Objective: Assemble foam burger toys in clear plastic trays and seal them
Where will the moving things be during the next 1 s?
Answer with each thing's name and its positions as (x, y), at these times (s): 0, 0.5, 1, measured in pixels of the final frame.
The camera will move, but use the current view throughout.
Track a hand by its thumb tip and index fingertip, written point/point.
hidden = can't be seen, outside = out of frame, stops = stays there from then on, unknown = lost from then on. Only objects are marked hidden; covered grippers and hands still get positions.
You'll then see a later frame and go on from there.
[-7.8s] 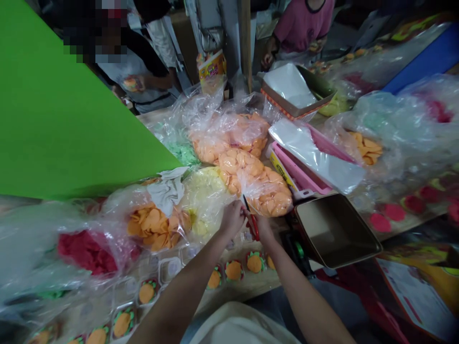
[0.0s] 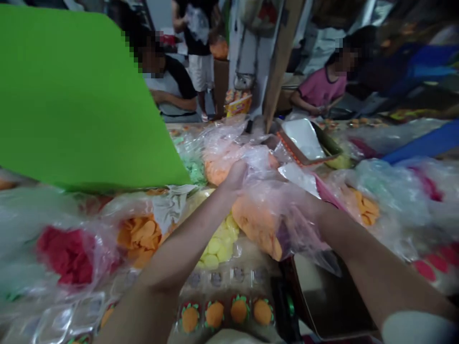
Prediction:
clear bag of light orange foam discs: hidden (272, 179) (269, 193)

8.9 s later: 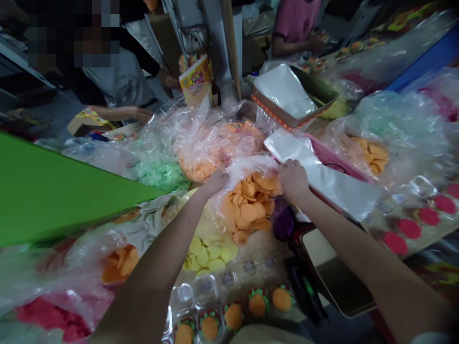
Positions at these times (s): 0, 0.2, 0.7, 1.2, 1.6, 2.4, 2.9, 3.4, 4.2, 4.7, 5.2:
right hand: (283, 171)/(281, 171) (285, 171)/(283, 167) (268, 185)/(258, 176) (250, 208)/(249, 202) (262, 278)/(251, 267) outside/(243, 340) outside outside outside outside outside

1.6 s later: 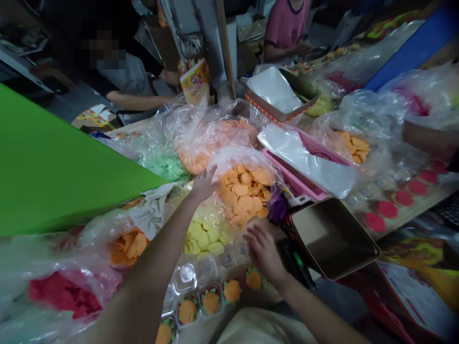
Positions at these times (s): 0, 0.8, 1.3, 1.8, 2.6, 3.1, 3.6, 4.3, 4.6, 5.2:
left hand: (219, 182)/(215, 167) (215, 265)/(221, 256) outside outside outside outside outside unknown
right hand: (255, 246)/(246, 237) (250, 308)/(240, 296) (275, 333)/(268, 318) outside outside outside outside outside outside outside

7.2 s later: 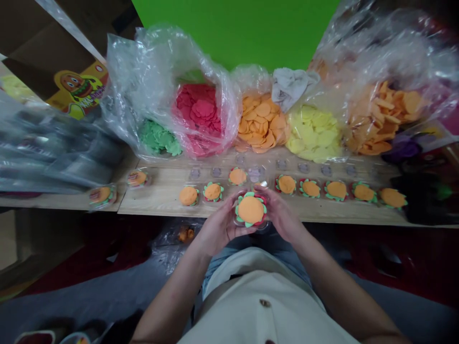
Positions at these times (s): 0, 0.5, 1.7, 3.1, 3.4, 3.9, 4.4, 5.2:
clear clamshell tray with foam burger: (250, 210) (243, 212) (241, 254) (266, 226) (262, 244) (265, 240) (282, 227) (282, 206)
left hand: (237, 203)/(245, 192) (232, 201)/(244, 196) (237, 264)/(237, 229) (251, 219)/(254, 211) (253, 225)/(255, 224) (252, 226)/(256, 221) (271, 209)/(273, 208) (275, 200)/(266, 194)
right hand: (270, 192)/(256, 187) (260, 244)/(244, 230) (267, 246)/(267, 251) (280, 217)/(281, 224) (273, 227)/(276, 236) (275, 220)/(279, 230) (295, 207)/(294, 217) (308, 206)/(300, 215)

